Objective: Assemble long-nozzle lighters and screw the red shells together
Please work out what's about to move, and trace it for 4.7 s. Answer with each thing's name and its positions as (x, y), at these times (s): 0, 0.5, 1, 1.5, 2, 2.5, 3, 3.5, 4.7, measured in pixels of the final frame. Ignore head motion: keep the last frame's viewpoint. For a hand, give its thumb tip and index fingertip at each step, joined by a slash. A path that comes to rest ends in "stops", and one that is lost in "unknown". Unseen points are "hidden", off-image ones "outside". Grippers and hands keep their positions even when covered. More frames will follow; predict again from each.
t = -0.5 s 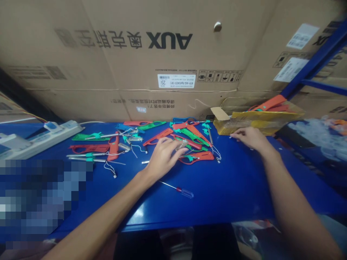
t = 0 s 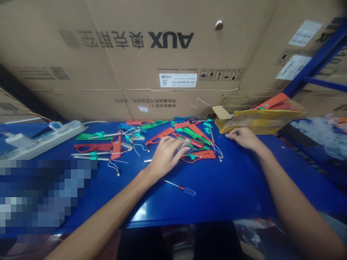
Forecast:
right hand: (221, 135)/(228, 137) (193, 144)/(194, 145) (192, 144)/(192, 141) (193, 143)/(193, 143) (193, 145)/(193, 144) (193, 146)/(193, 144) (194, 145)/(193, 145) (194, 145)/(192, 145) (193, 150)/(188, 147)

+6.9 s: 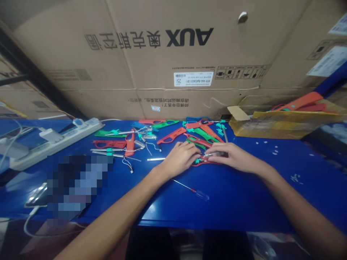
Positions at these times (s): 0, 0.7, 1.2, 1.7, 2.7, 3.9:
small lighter fuel tank: (214, 155) (211, 154) (212, 154) (211, 154) (211, 154) (206, 154)

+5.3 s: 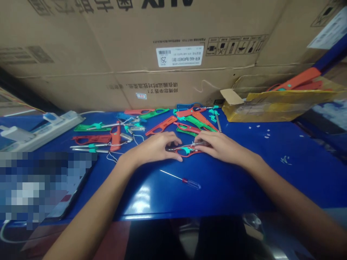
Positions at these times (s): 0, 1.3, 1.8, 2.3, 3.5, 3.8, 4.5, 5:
long metal nozzle with green trigger: (172, 149) (177, 148) (177, 151) (174, 152) (151, 139) stops
small lighter fuel tank: (200, 144) (201, 144) (201, 146) (196, 151) (194, 148) (194, 148) (197, 144) (198, 143)
left hand: (184, 162)/(182, 147) (186, 156)/(184, 148) (185, 161)/(182, 152) (180, 161)/(178, 153) (186, 156)/(185, 150) (186, 156)/(186, 150) (187, 153)/(186, 145) (188, 153)/(187, 145)
right hand: (196, 148)/(195, 147) (199, 146)/(195, 146) (197, 149)/(195, 149) (195, 153)/(192, 154) (193, 151)/(190, 148) (192, 151)/(189, 150) (199, 144)/(193, 139) (205, 147)/(200, 148)

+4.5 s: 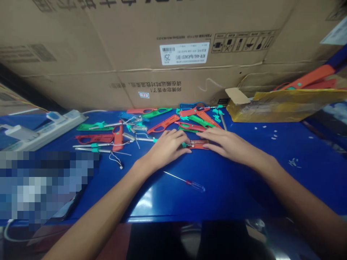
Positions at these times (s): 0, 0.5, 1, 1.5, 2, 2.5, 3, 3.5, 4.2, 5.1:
long metal nozzle with green trigger: (154, 140) (153, 140) (153, 141) (155, 141) (166, 143) (176, 141) (177, 141) (180, 143) (186, 142) (186, 141)
left hand: (191, 153)/(189, 145) (192, 152)/(191, 145) (192, 152)/(194, 143) (193, 151)/(195, 142) (173, 136)/(173, 134) (173, 141)/(176, 142) (175, 141)/(177, 142) (178, 142)/(183, 138) (178, 141)/(188, 143) (175, 142)/(188, 143)
right hand: (204, 144)/(197, 139) (210, 147)/(204, 147) (207, 149)/(203, 145) (204, 146)/(198, 144) (203, 147)/(196, 142) (204, 146)/(197, 143) (203, 146)/(197, 143) (195, 153)/(187, 142) (194, 152)/(197, 145) (211, 139)/(204, 142)

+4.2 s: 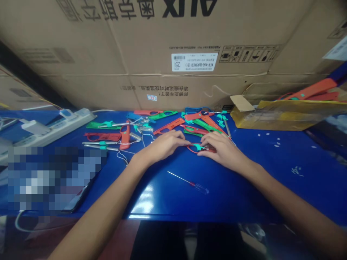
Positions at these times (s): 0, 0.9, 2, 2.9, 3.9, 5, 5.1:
long metal nozzle with green trigger: (191, 145) (191, 143) (188, 146) (174, 147) stops
red lighter shell half with green button: (213, 123) (213, 123) (213, 123) (213, 123) (215, 124) (196, 145) (198, 142)
red lighter shell half: (169, 126) (169, 126) (169, 126) (176, 127) (173, 126) stops
left hand: (184, 144)/(193, 145) (181, 144)/(192, 146) (185, 144)/(189, 139) (165, 123)/(169, 122) (163, 125)/(166, 125) (210, 152)/(213, 143) (206, 147)/(209, 134)
right hand: (198, 154)/(202, 148) (216, 143)/(209, 146) (217, 139)/(211, 138) (222, 127)/(215, 117) (222, 133)/(220, 130) (199, 154)/(194, 136) (205, 147)/(200, 132)

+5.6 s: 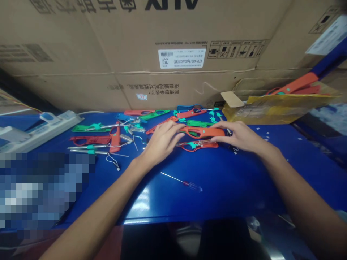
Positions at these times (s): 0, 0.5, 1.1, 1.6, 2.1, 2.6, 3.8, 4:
red lighter shell half with green button: (203, 132) (202, 141) (201, 142) (200, 143) (199, 144) (199, 146) (197, 149) (197, 149)
left hand: (183, 134)/(185, 124) (184, 144)/(185, 141) (183, 146)/(182, 144) (183, 147)/(181, 145) (183, 149)/(181, 145) (182, 148)/(181, 147) (179, 147)/(180, 149) (179, 147)/(177, 150)
right hand: (211, 139)/(209, 131) (208, 145)/(202, 135) (208, 145)/(202, 139) (207, 147)/(203, 139) (207, 149)/(203, 141) (207, 150)/(204, 143) (206, 152)/(202, 147) (205, 152)/(204, 149)

